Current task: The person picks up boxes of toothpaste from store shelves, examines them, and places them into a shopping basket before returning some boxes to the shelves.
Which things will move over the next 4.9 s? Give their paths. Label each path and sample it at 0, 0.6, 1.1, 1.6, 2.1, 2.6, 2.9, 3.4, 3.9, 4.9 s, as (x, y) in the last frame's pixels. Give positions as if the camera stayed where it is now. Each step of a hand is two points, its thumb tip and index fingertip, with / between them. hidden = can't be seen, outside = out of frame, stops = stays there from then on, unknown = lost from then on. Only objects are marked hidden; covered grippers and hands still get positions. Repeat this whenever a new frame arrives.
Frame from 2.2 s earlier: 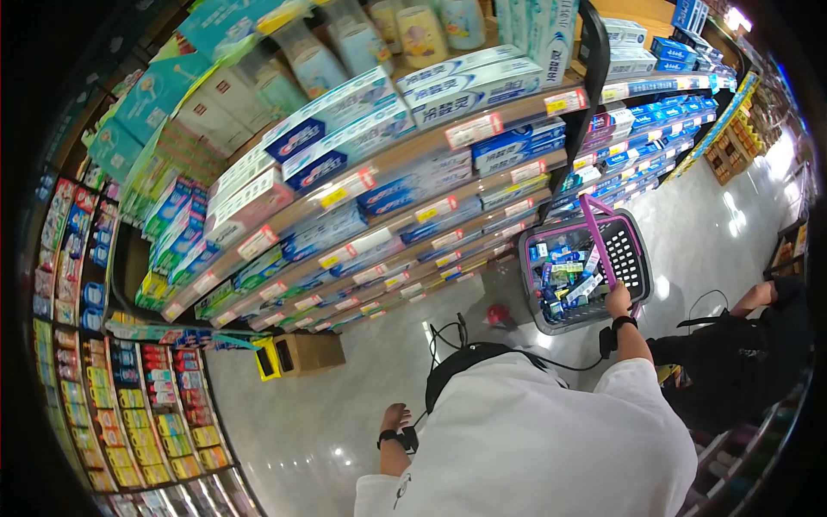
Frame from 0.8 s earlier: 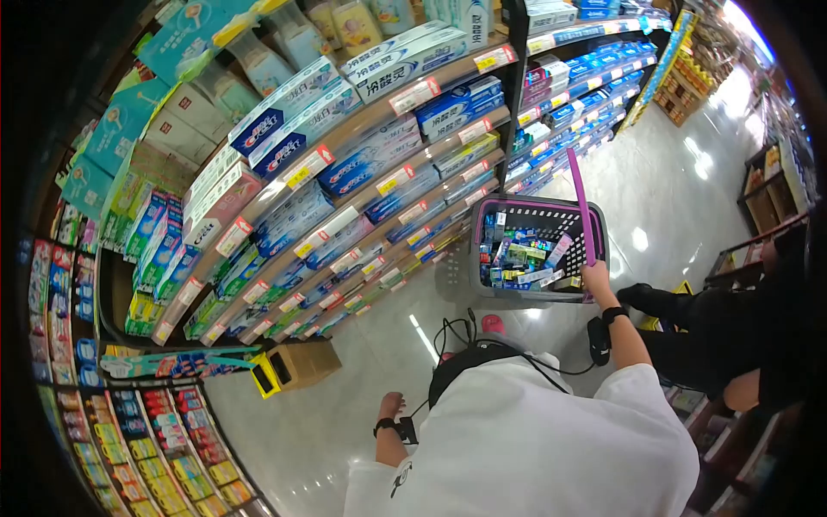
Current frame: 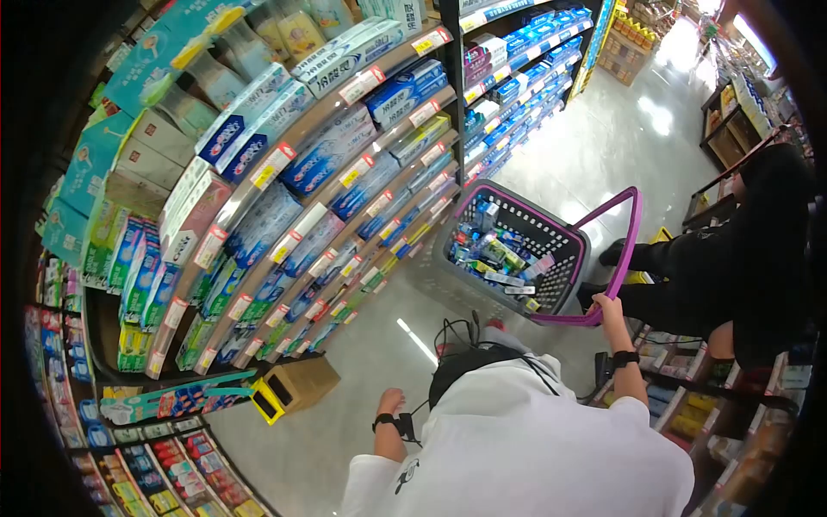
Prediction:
gray shopping basket with purple handles: (512, 252) (518, 269) (483, 304) (442, 316) (466, 291) (462, 279) (461, 307) stops
left hand: (400, 393)/(403, 393) (390, 413)/(391, 414) (327, 403)/(329, 403) (316, 409)/(320, 411) (296, 402)/(300, 403) (292, 394)/(298, 396) (288, 365)/(290, 367) (240, 366)/(243, 357) (206, 376)/(207, 365) (118, 326)/(106, 307)
right hand: (597, 295)/(598, 300) (605, 300)/(607, 301) (552, 364)/(553, 368) (473, 312)/(468, 319) (448, 225)/(448, 226) (414, 246)/(416, 242) (440, 285)/(441, 285) (425, 337)/(425, 336) (453, 384)/(455, 377) (127, 290)/(124, 248)

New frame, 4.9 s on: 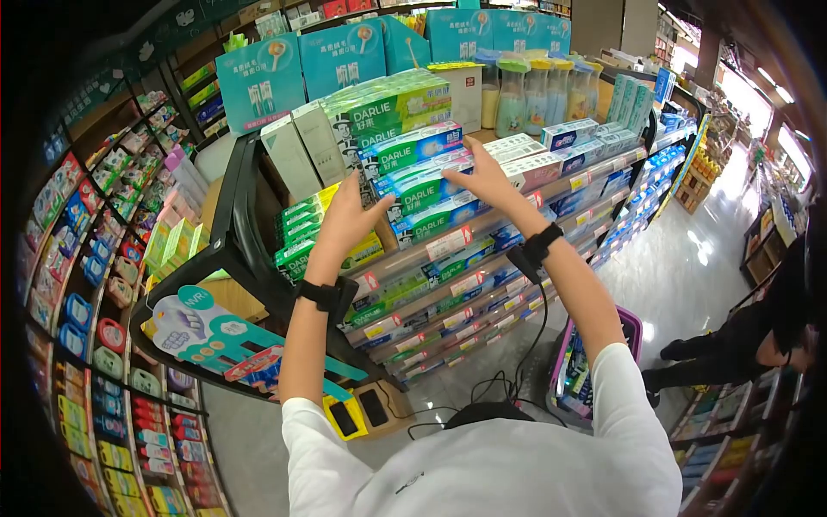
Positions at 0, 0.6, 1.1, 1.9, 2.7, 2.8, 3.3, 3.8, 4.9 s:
stack of blue-green Darlie toothpaste boxes: (426, 185) (424, 184) (427, 184) (411, 164) (416, 162) stops
left hand: (390, 200)/(356, 172) (396, 203)/(362, 175) (395, 215)/(376, 207) (372, 183)/(356, 176) (371, 190)/(365, 176) (370, 189)/(365, 176) (366, 190)/(366, 176) (381, 198)/(371, 194) (383, 191)/(364, 191)
right hand: (447, 174)/(468, 138) (445, 172)/(466, 140) (456, 194)/(464, 161) (442, 164)/(453, 135) (444, 166)/(464, 129) (444, 166)/(465, 129) (444, 167)/(478, 128) (445, 166)/(477, 136) (451, 160)/(473, 142)

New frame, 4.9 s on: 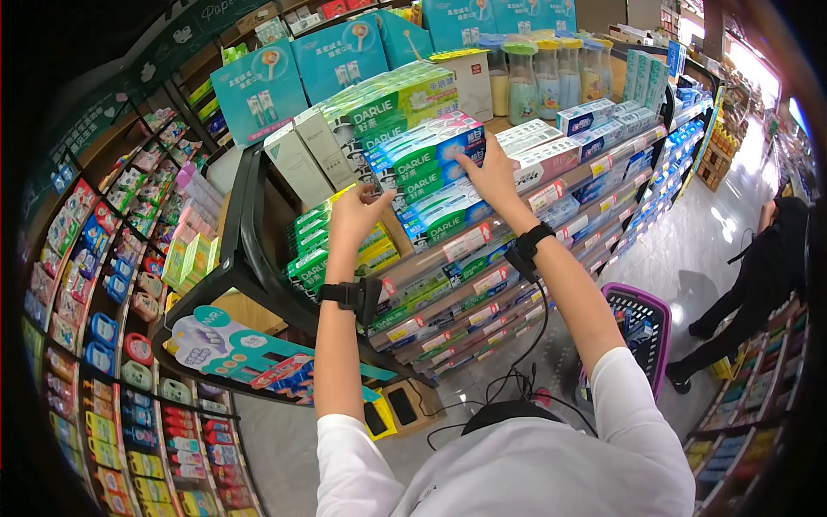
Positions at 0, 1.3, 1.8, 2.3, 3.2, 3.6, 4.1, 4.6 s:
stack of blue-green Darlie toothpaste boxes: (428, 158) (442, 181) stops
left hand: (392, 194)/(373, 195) (405, 211)/(387, 219) (404, 209)/(387, 217) (405, 208)/(385, 217) (440, 281)/(437, 280) (549, 388)/(546, 386) (504, 401)/(500, 399) (454, 417)/(451, 415)
right hand: (462, 155)/(483, 134) (493, 174)/(508, 146) (489, 173)/(491, 144) (501, 180)/(500, 152) (674, 402)/(673, 401) (672, 385)/(670, 379) (632, 432)/(629, 426) (613, 448)/(611, 445)

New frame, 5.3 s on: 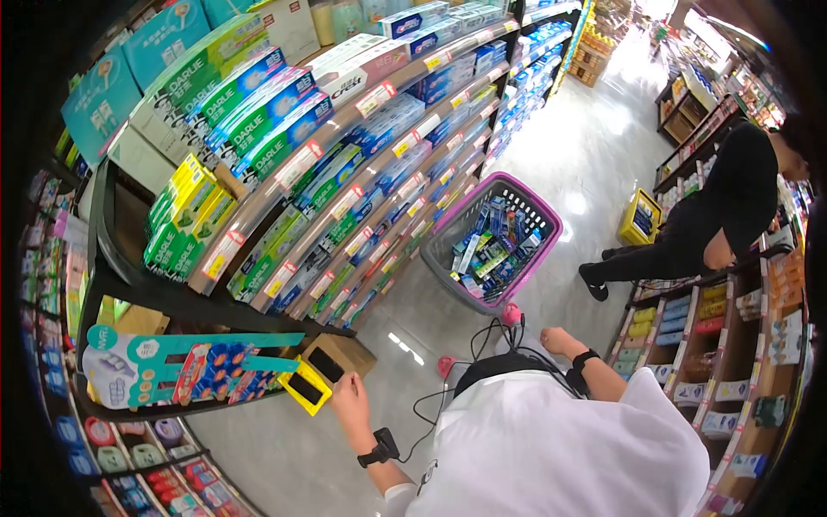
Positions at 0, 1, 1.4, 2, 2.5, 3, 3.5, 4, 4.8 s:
red and white Zhonghua toothpaste box: hidden hidden (510, 222) (510, 222) (510, 222) (507, 224) (502, 232) (490, 251) (472, 255)
left hand: (356, 377)/(354, 376) (428, 323)/(424, 323) (499, 243)/(495, 244) (486, 251)/(485, 255) (505, 252)/(506, 253) (497, 257)/(498, 259) (479, 266)/(481, 268) (470, 245)/(476, 252) (468, 240)/(459, 244)
right hand: (542, 342)/(542, 340) (566, 313)/(566, 315) (583, 276)/(583, 278) (525, 232)/(525, 232) (511, 214)/(511, 210) (508, 216)/(510, 218) (503, 230)/(505, 222) (503, 233)/(497, 226) (483, 235)/(484, 242)

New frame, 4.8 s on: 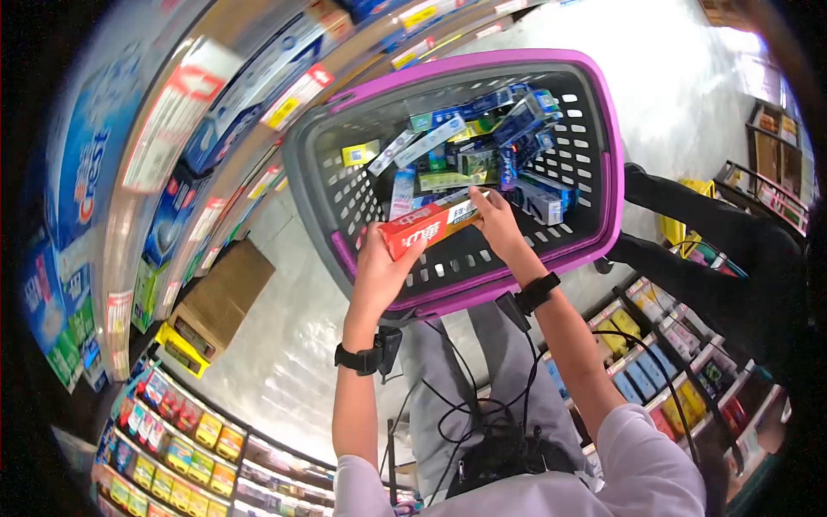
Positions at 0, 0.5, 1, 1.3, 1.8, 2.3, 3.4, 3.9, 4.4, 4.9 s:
red and white Zhonghua toothpaste box: (430, 224) (335, 236) (251, 223) (235, 213) (243, 198) (244, 190) hidden hidden hidden hidden
yellow and white Lengsuanling toothpaste box: (360, 154) (360, 154) (360, 154) (360, 154) (360, 154) (360, 154) (360, 154) (370, 151) (398, 172) (450, 203)
left hand: (421, 241)/(397, 229) (279, 266)/(282, 264) (219, 262)/(233, 251) (202, 243)/(211, 234) (215, 228)/(209, 214) (209, 221)/(210, 211) (360, 174)/(358, 155) (369, 173)/(366, 145) (383, 192)/(380, 162) (414, 216)/(402, 206)
right hand: (473, 191)/(470, 196) (352, 203)/(367, 187) (255, 212)/(264, 177) (251, 192)/(257, 161) (261, 169)/(254, 146) (262, 172)/(259, 135) (372, 181)/(379, 153) (370, 167)/(373, 142) (396, 175)/(405, 155) (503, 155)/(489, 166)

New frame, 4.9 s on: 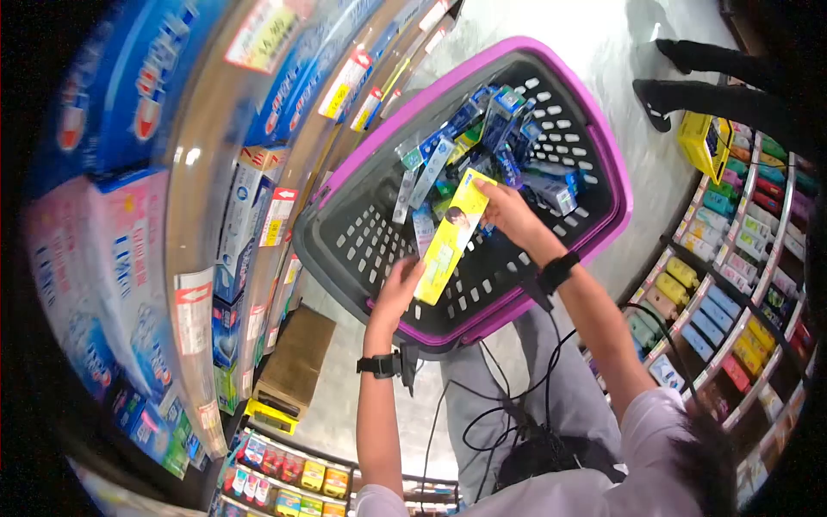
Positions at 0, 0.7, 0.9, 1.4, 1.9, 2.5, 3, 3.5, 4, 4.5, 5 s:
yellow and white Lengsuanling toothpaste box: (455, 237) (505, 391) (505, 484) hidden hidden hidden hidden (766, 426) hidden hidden hidden
left hand: (420, 268)/(411, 258) outside/(442, 509) outside unknown
right hand: (480, 183)/(473, 195) (675, 388)/(632, 389) (692, 513)/(645, 515) unknown

